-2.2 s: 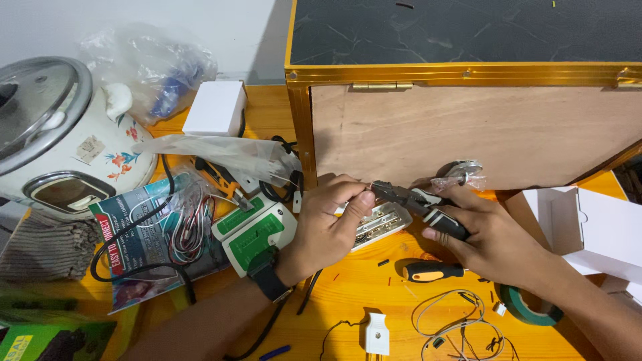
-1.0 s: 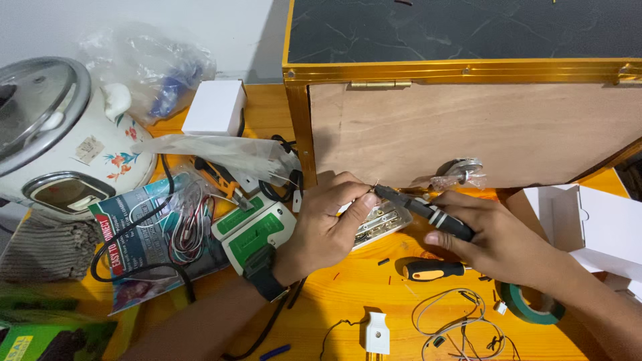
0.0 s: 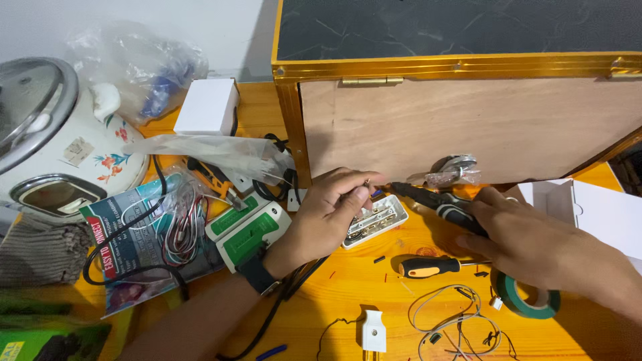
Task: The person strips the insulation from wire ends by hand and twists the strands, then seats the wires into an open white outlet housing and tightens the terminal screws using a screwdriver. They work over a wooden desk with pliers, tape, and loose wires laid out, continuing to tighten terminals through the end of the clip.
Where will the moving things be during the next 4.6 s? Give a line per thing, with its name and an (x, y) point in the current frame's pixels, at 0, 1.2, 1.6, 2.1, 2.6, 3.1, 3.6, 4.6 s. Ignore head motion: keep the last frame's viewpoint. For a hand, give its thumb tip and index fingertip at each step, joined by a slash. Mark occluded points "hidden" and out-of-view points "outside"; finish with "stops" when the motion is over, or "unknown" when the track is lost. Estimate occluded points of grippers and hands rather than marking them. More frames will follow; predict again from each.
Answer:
black and orange screwdriver: (429, 267) (433, 251) (473, 170) (450, 196) (448, 196) (445, 198) (445, 193) (437, 175)
left hand: (367, 190)/(383, 179) (374, 206)/(377, 175) (359, 208)/(362, 190) (361, 211)/(363, 189) (365, 228)/(356, 207) (375, 228)/(376, 210) (372, 217)/(371, 199) (371, 213)/(370, 190)
right hand: (459, 238)/(486, 238) (438, 273)/(419, 250) (480, 187)/(470, 138) (452, 220)/(437, 182) (444, 219)/(434, 180) (443, 223)/(431, 183) (439, 218)/(424, 175) (439, 195)/(443, 150)

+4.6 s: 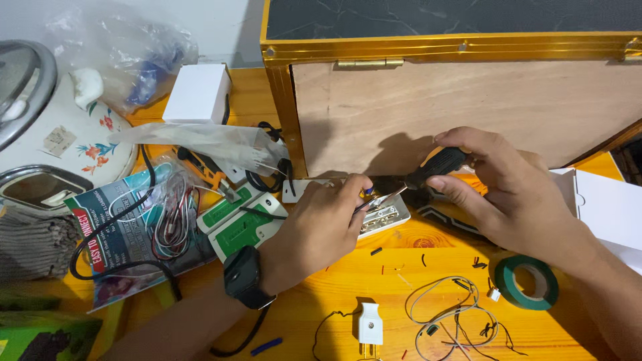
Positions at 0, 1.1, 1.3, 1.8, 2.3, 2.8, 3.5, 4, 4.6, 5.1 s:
black and orange screwdriver: (435, 167) (458, 160) (449, 172) (438, 178) (445, 170) (431, 170) (414, 171) (423, 168) (409, 184) (407, 187)
left hand: (367, 208)/(367, 184) (367, 179)/(363, 181) (370, 199)/(373, 201) (370, 219)/(362, 216) (363, 222)/(356, 223) (349, 230)/(360, 221) (359, 229)/(370, 224) (364, 260)/(361, 229) stops
right hand: (437, 188)/(442, 142) (461, 178)/(466, 126) (447, 193)/(446, 144) (436, 205)/(430, 160) (444, 196)/(443, 144) (429, 190)/(432, 141) (407, 196)/(428, 149) (419, 178)/(441, 158) (436, 192)/(445, 182) (408, 205)/(415, 178)

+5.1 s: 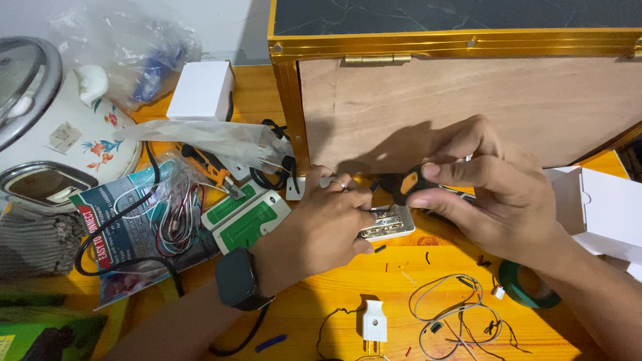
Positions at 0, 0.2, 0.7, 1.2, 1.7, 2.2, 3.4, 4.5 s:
black and orange screwdriver: (413, 183) (409, 179) (425, 178) (413, 181) (418, 184) (427, 176) (426, 174) (421, 176)
right hand: (414, 201)/(422, 174) (440, 192)/(436, 179) (421, 190)/(435, 161) (433, 193)/(426, 166) (444, 194)/(439, 176) (424, 194)/(441, 166) (419, 193)/(435, 160) (434, 188)/(438, 164)

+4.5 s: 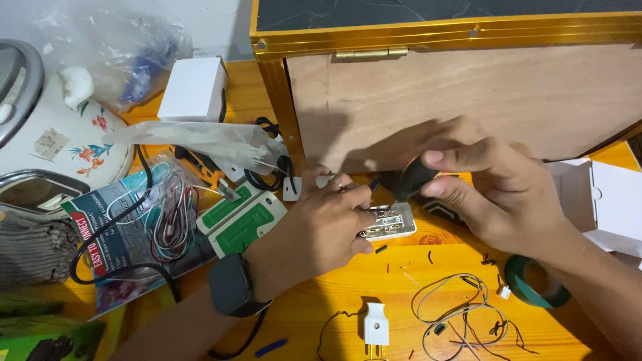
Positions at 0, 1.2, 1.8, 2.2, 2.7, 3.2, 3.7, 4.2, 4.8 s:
black and orange screwdriver: (414, 178) (414, 177) (422, 174) (443, 162) (424, 173) (421, 174) (420, 173) (419, 171) (429, 173)
black power cord: (260, 321) (257, 323) (258, 321) (256, 322) (257, 322) (256, 324) (256, 325) (251, 335) (251, 335)
left hand: (365, 256)/(364, 229) (363, 256)/(366, 227) (365, 255)/(368, 228) (363, 256)/(378, 213) (358, 228)/(377, 210) (351, 223)/(373, 215) (355, 230)/(369, 216) (358, 240)/(360, 227) (358, 240)/(359, 227)
right hand: (428, 189)/(432, 165) (430, 204)/(435, 175) (416, 193)/(438, 157) (446, 179)/(474, 139) (420, 195)/(440, 159) (416, 197)/(432, 160) (416, 196)/(432, 162) (417, 195)/(432, 159) (427, 196)/(455, 159)

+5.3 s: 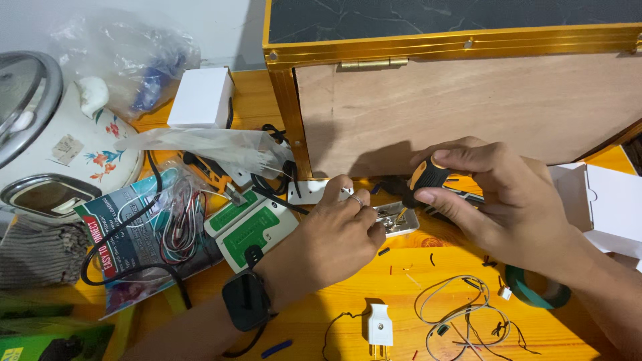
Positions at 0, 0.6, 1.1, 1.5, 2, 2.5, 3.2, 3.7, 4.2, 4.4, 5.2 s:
black and orange screwdriver: (426, 176) (420, 197) (414, 186) (411, 187) (415, 189) (423, 183) (418, 186) (424, 186) (456, 165) (433, 190) (411, 260)
black power cord: (260, 333) (260, 330) (253, 324) (253, 324) (252, 323) (252, 324) (253, 325) (254, 324) (267, 313) (267, 313) (261, 294)
left hand: (364, 240)/(364, 229) (366, 242)/(366, 232) (362, 237)/(365, 233) (358, 231)/(369, 229) (356, 231)/(370, 229) (361, 231)/(370, 228) (363, 234)/(369, 230) (368, 236)/(377, 230) (355, 238)/(382, 200) (338, 235)/(354, 193) (355, 228)/(364, 222)
right hand: (425, 201)/(445, 163) (416, 228)/(430, 189) (444, 197)/(448, 185) (441, 199)/(440, 189) (433, 208)/(436, 191) (423, 199)/(431, 168) (433, 193)/(443, 178) (419, 213)/(439, 181) (461, 180)/(452, 152) (433, 213)/(414, 172) (402, 224)/(388, 198)

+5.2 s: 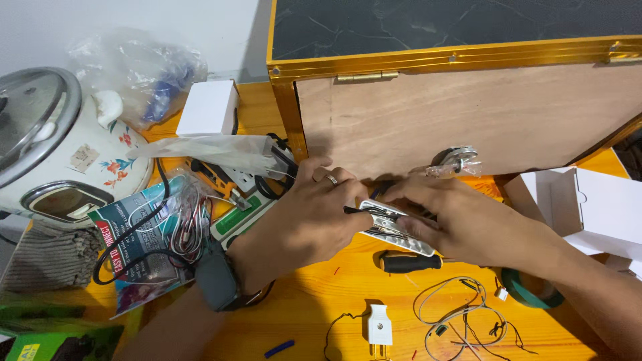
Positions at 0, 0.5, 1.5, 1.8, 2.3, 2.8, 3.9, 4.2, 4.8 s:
black and orange screwdriver: (409, 263) (409, 263) (402, 265) (446, 158) (414, 175) (411, 179) (486, 131) (474, 140) (457, 150)
black power cord: (266, 294) (273, 315) (272, 315) (267, 316) stops
metal screwdriver shaft: hidden hidden hidden hidden hidden hidden (373, 176) (377, 175) (390, 179)
left hand: (355, 232)/(363, 227) (365, 227)/(363, 219) (351, 246)/(350, 223) (349, 244)/(347, 223) (352, 238)/(360, 216) (353, 239)/(362, 213) (360, 184)/(352, 182) (361, 184)/(355, 186) (369, 190)/(361, 191)
right hand: (400, 229)/(387, 204) (400, 230)/(389, 217) (412, 275)/(385, 252) (450, 176)/(448, 123) (416, 193)/(414, 150) (410, 196)/(407, 155) (493, 139)/(511, 99) (477, 155)/(500, 116) (455, 164)/(477, 126)

